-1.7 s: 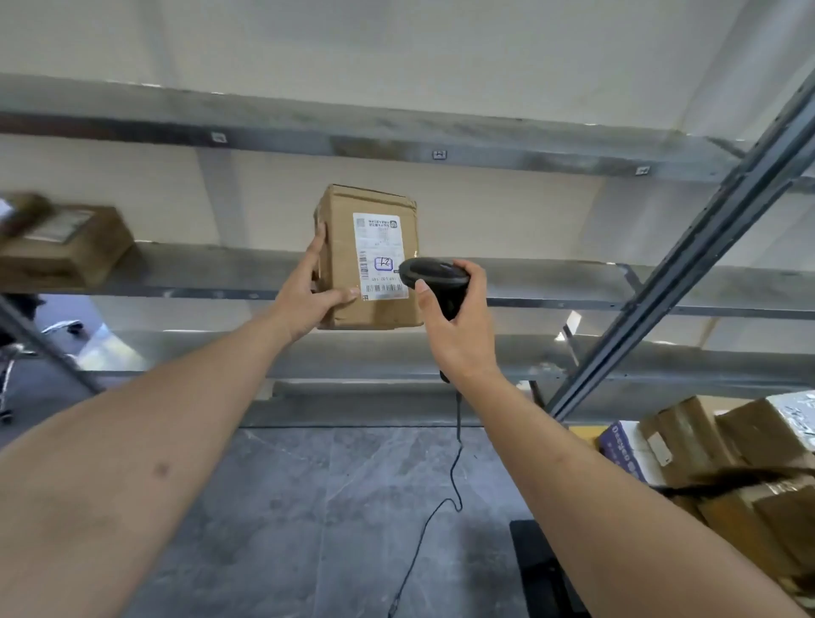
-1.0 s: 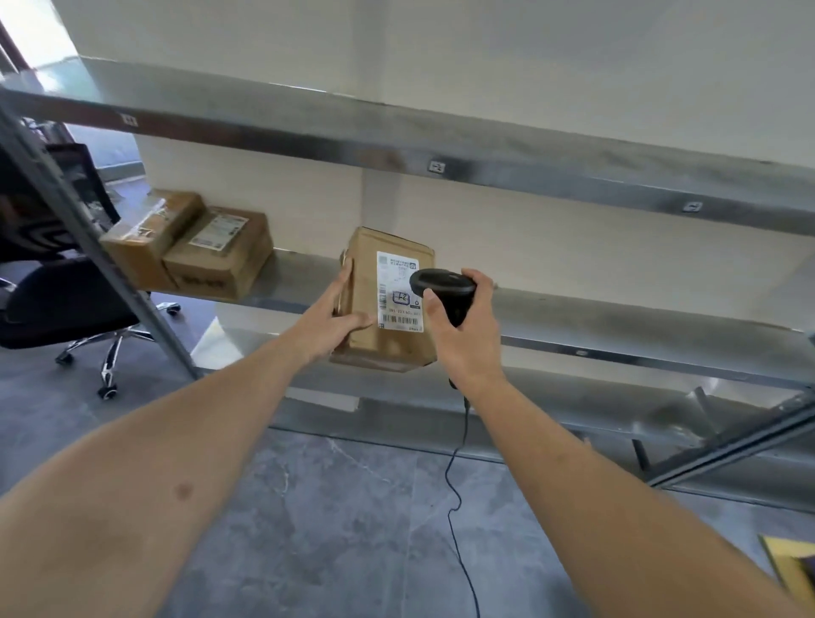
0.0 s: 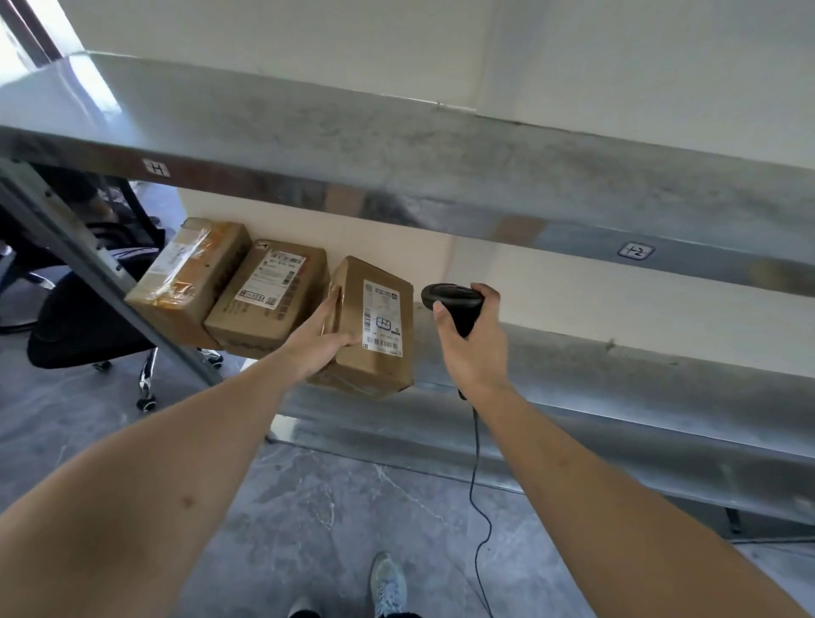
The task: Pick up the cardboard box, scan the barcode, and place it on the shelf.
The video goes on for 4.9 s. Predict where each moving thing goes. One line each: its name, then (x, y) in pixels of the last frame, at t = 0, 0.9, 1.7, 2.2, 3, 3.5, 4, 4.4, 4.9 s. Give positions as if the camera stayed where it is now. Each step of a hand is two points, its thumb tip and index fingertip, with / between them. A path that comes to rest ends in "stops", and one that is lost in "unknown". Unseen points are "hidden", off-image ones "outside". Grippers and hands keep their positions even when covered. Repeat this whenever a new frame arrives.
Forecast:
black corded barcode scanner: (455, 303) (431, 305) (425, 293) (476, 332) outside hidden hidden hidden hidden
wide cardboard box with white label: (369, 326) (360, 317) (351, 313) stops
left hand: (362, 334)/(337, 286) (384, 350)/(378, 296) (368, 337)/(369, 296) (400, 335)/(407, 300) outside outside unknown
right hand: (443, 303)/(473, 284) (420, 302)/(453, 289) (413, 291)/(445, 279) (461, 328)/(506, 317) outside unknown

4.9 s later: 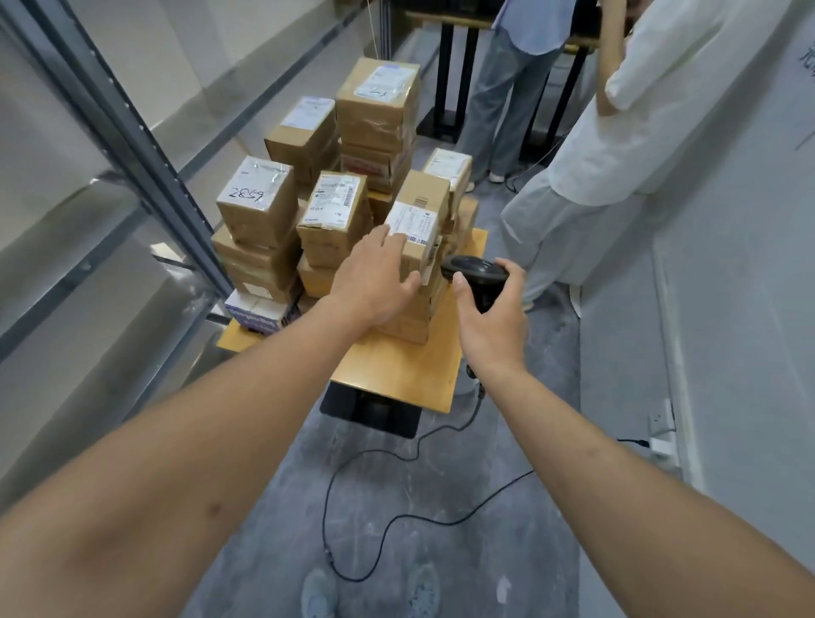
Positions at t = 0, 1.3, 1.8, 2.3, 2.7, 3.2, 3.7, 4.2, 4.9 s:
black corded barcode scanner: (476, 276) (410, 241) (174, 305) outside outside outside outside outside outside
narrow cardboard box with wraparound label: (418, 220) (356, 219) (139, 290) outside outside outside outside outside outside
left hand: (419, 270)/(403, 233) (316, 231)/(314, 200) (68, 317)/(66, 281) outside outside outside outside outside outside
right hand: (463, 274)/(493, 261) (392, 248)/(425, 218) (156, 337)/(182, 264) outside outside outside outside outside outside

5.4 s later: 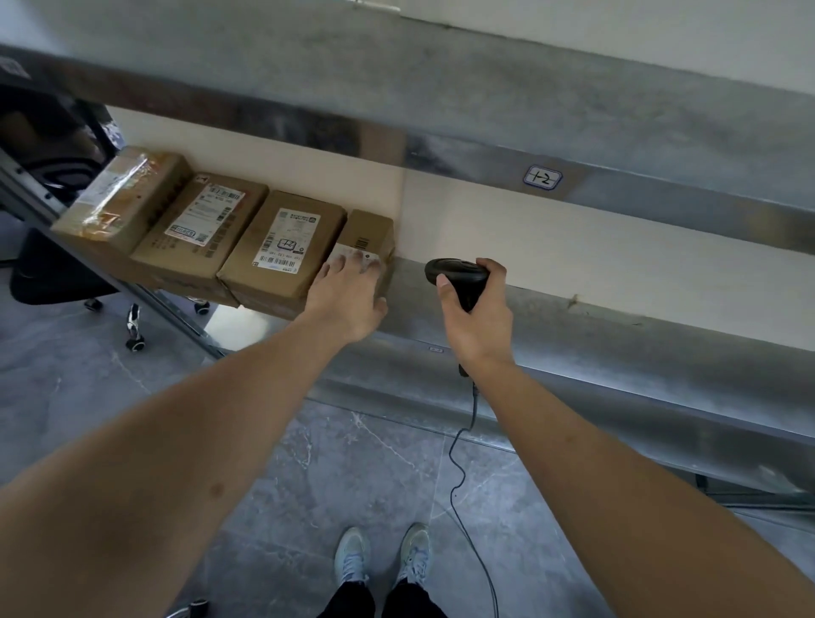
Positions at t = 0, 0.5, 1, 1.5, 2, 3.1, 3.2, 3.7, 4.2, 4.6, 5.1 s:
black corded barcode scanner: (458, 278) (541, 300) outside hidden hidden hidden hidden hidden hidden hidden hidden
left hand: (383, 298)/(373, 263) (457, 302)/(448, 270) (673, 519)/(658, 441) unknown
right hand: (449, 277)/(480, 260) (528, 298)/(572, 281) outside unknown

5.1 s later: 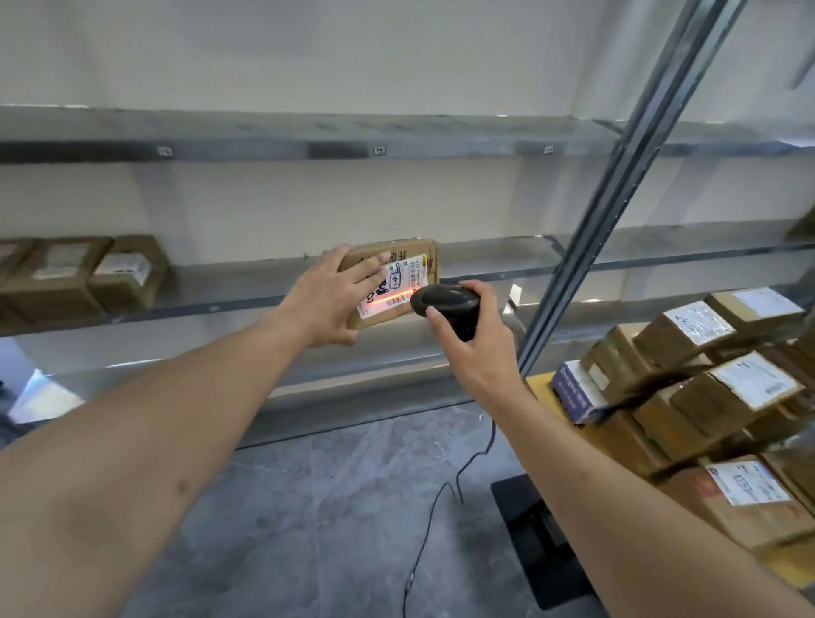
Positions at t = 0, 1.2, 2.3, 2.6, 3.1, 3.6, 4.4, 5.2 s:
black corded barcode scanner: (447, 305) (239, 226) (216, 233) (220, 234) (230, 219) (263, 216) (475, 333) outside
small cardboard box with black handwriting on label: (391, 282) (204, 258) (186, 274) (183, 275) (188, 271) (188, 271) (188, 271) hidden
left hand: (355, 348)/(379, 271) (216, 251)/(194, 246) (195, 270)/(176, 263) (192, 262)/(173, 255) (189, 238)/(184, 237) (225, 229)/(229, 220) (432, 313)/(437, 300) (751, 524)/(745, 500)
right hand: (433, 313)/(459, 286) (225, 226)/(246, 213) (205, 231)/(227, 225) (210, 231)/(231, 225) (219, 217)/(240, 209) (247, 211)/(279, 204) (456, 319)/(503, 323) outside

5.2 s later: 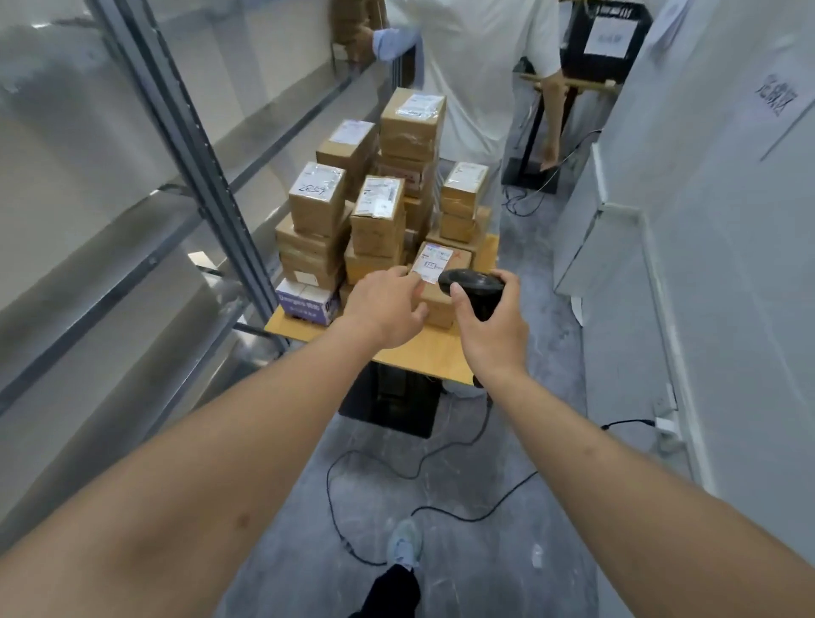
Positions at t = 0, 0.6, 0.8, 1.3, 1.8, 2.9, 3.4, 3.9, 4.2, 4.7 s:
black corded barcode scanner: (472, 288) (490, 257) (488, 263) (494, 279) (502, 286) (513, 288) (506, 284) (499, 282) (509, 278) (518, 278)
cardboard box with red printing: (438, 276) (438, 274) (438, 279) (435, 292) (442, 313) (456, 308) (443, 303) (435, 303) (441, 300) (448, 302)
left hand: (427, 303)/(417, 289) (454, 278)/(440, 268) (456, 289)/(436, 269) (468, 311)/(429, 274) (478, 313)/(440, 295) (472, 317)/(445, 285) (443, 314)/(432, 288) (437, 311)/(414, 278) (457, 302)/(430, 271) (471, 298)/(449, 260)
right hand: (458, 283)/(486, 270) (480, 253)/(499, 249) (480, 260)/(496, 256) (486, 276)/(500, 271) (495, 283)/(508, 278) (505, 286)/(518, 282) (499, 283)/(512, 279) (492, 278)/(504, 274) (501, 275)/(514, 271) (511, 275)/(523, 272)

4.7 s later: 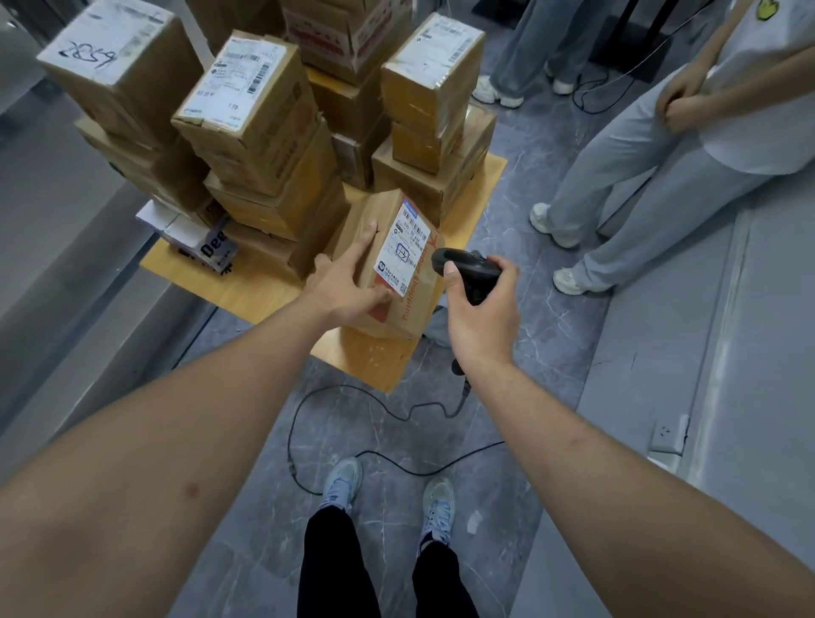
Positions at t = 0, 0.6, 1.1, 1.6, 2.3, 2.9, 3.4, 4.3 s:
black corded barcode scanner: (467, 270) (371, 282) outside outside outside outside outside outside
cardboard box with red printing: (392, 262) (304, 344) outside outside outside outside outside outside
left hand: (393, 285)/(368, 216) (321, 364)/(273, 258) outside outside outside outside outside outside
right hand: (453, 267)/(482, 259) (349, 285)/(386, 266) outside outside outside outside outside outside

